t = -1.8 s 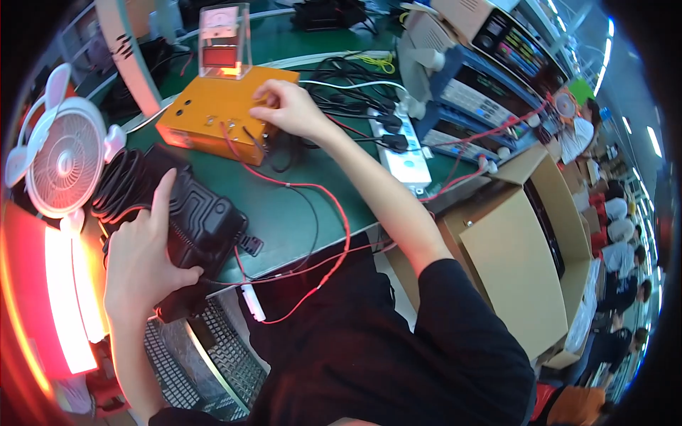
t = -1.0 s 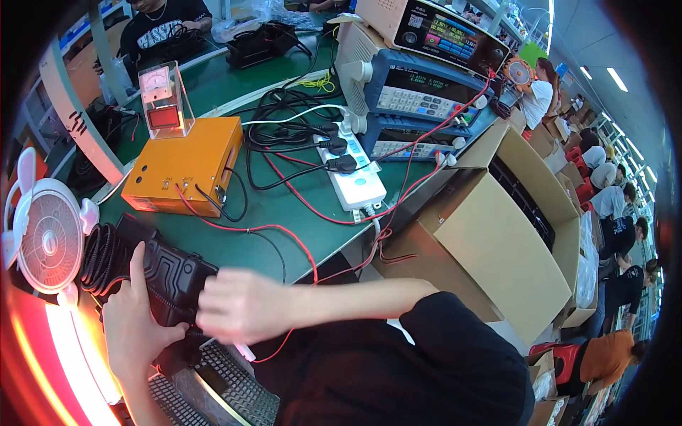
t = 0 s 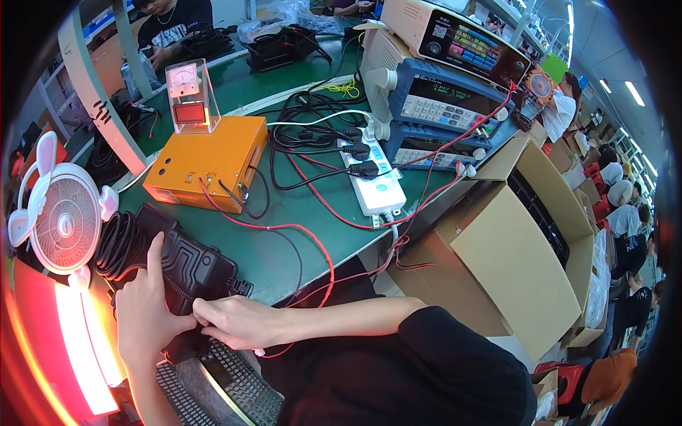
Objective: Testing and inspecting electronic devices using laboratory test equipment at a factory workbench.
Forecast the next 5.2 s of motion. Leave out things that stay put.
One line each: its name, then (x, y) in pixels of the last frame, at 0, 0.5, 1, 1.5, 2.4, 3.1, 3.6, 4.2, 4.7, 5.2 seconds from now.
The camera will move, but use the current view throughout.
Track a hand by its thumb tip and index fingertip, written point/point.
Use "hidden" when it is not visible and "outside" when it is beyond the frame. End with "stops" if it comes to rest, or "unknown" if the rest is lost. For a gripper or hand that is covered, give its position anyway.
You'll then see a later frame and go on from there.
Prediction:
black hinged plastic case: (188, 272) (190, 277) (193, 268) (169, 265) (166, 259) stops
coiled black corrugated cable: (117, 245) (117, 245) (114, 257) (154, 155) (185, 128) (176, 136) (149, 164) (162, 168) (165, 166) (169, 161)
red test lead: (314, 239) (317, 240) (309, 218) stops
left hand: (188, 323)/(156, 235) (191, 325)/(155, 239) (204, 313)/(179, 254) (199, 315)/(146, 258) (178, 147)/(172, 144) (173, 149)/(167, 145) (163, 152)/(166, 141) (162, 157)/(166, 153) (160, 155)/(163, 154) (163, 149)/(164, 141)
right hand: (207, 332)/(207, 318) (240, 373)/(233, 352) (147, 249)/(104, 221) (170, 148)/(169, 132) (181, 119)/(186, 122) (164, 135)/(172, 126) (116, 166)/(128, 170) (189, 172)/(198, 165) (197, 176)/(201, 170) (185, 146)/(181, 128)

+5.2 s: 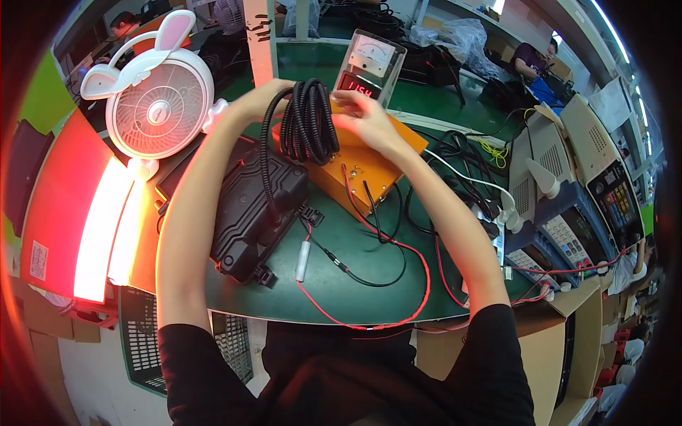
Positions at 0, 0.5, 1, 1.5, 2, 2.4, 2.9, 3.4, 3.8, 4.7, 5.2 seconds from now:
black hinged plastic case: (254, 211) (228, 211) (223, 209) (186, 250) (162, 255) (165, 259) (179, 283) (172, 274) (168, 268) (165, 265) (163, 259)
coiled black corrugated cable: (309, 122) (304, 122) (260, 106) (235, 166) stops
black hinged plastic case: hidden hidden hidden hidden hidden hidden (227, 64) (249, 67) (297, 69) (320, 57) (434, 49)
left hand: (306, 105)/(307, 96) (159, 227)/(165, 236) (167, 205)/(193, 206) (131, 261)/(149, 249) (111, 283)/(125, 259) (116, 285)/(127, 271) (121, 328)/(139, 296) (121, 312)/(143, 285) (116, 304)/(135, 285) (116, 300)/(132, 284) (113, 282)/(129, 267)
right hand: (330, 116)/(332, 95) (299, 93)/(296, 77) (279, 97)/(283, 81) (321, 187)/(345, 144) (333, 181)/(356, 164) (256, 100)/(248, 90) (219, 89)/(207, 70) (258, 70)/(262, 65) (246, 36)/(246, 35) (344, 58)/(336, 41) (438, 66)/(453, 36)

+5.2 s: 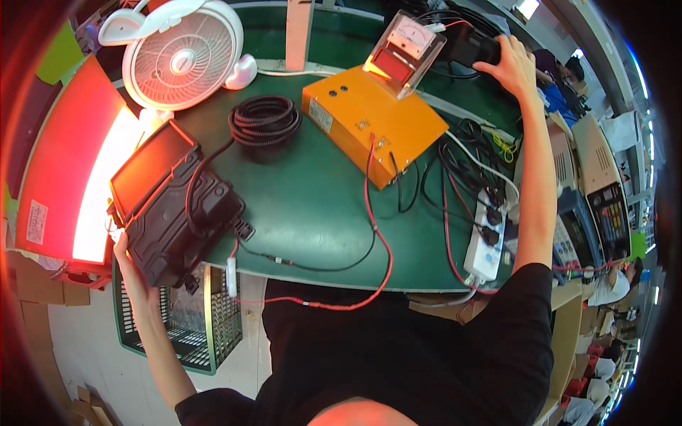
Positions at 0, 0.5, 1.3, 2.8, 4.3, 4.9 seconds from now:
black hinged plastic case: (173, 211) (183, 196) (175, 199) (146, 193) (163, 173) (155, 152)
coiled black corrugated cable: (264, 120) (264, 120) (264, 120) (264, 120) (264, 120) (225, 115)
black hinged plastic case: (469, 45) (486, 60) (488, 125) (495, 133) stops
left hand: (118, 234)/(135, 219) (121, 222)/(136, 206) (115, 227)/(129, 211) (104, 234)/(117, 213) (101, 218)/(120, 191) (167, 209)/(191, 180)
right hand: (471, 61)/(490, 38) (479, 72)/(511, 71) (481, 98)/(497, 79) (356, 153)/(373, 121) (323, 196)/(322, 155) (203, 142)/(201, 112)

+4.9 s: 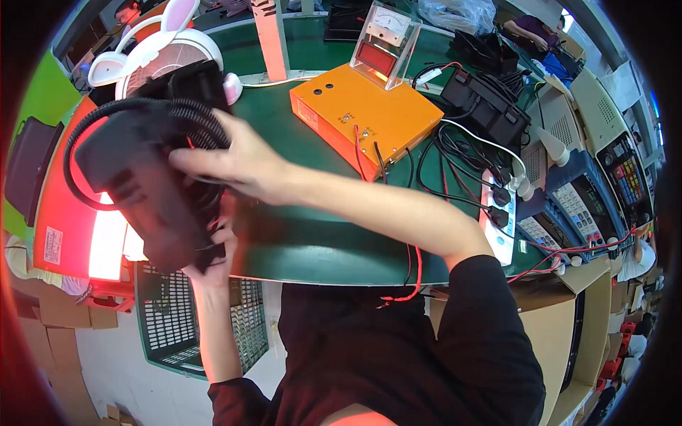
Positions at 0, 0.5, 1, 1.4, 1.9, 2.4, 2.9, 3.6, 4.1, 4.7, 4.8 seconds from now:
black hinged plastic case: (155, 176) (211, 163) (207, 98) (280, 22) outside (255, 29) (230, 35) (230, 35) (230, 35) hidden hidden
coiled black corrugated cable: (197, 133) (204, 214) hidden hidden hidden hidden hidden hidden hidden hidden hidden
black hinged plastic case: (486, 106) (486, 106) (486, 106) (486, 106) (486, 106) (486, 106) (485, 105) (508, 70) (239, 244) (236, 251) (207, 247)
coiled black corrugated cable: (509, 83) (509, 83) (509, 83) hidden hidden hidden hidden (545, 49) (212, 181) (225, 176) (211, 156)
left hand: (167, 225)/(186, 197) (236, 209)/(276, 209) (168, 183)/(191, 155) (278, 109)/(258, 77) (283, 145)/(290, 127) (301, 159)/(306, 138) (289, 150)/(296, 137) (301, 129)/(323, 133) (227, 227)/(279, 224) (233, 124)/(255, 124) (174, 132)/(195, 128)
right hand: (176, 159)/(179, 134) (264, 91)/(282, 64) (197, 170)/(201, 10) (300, 55)/outside outside (274, 39)/(266, 16) (487, 106)/(488, 76) (527, 108)/(550, 80) (306, 303)/(287, 280) (240, 232)/(244, 184) (223, 208)/(240, 156)

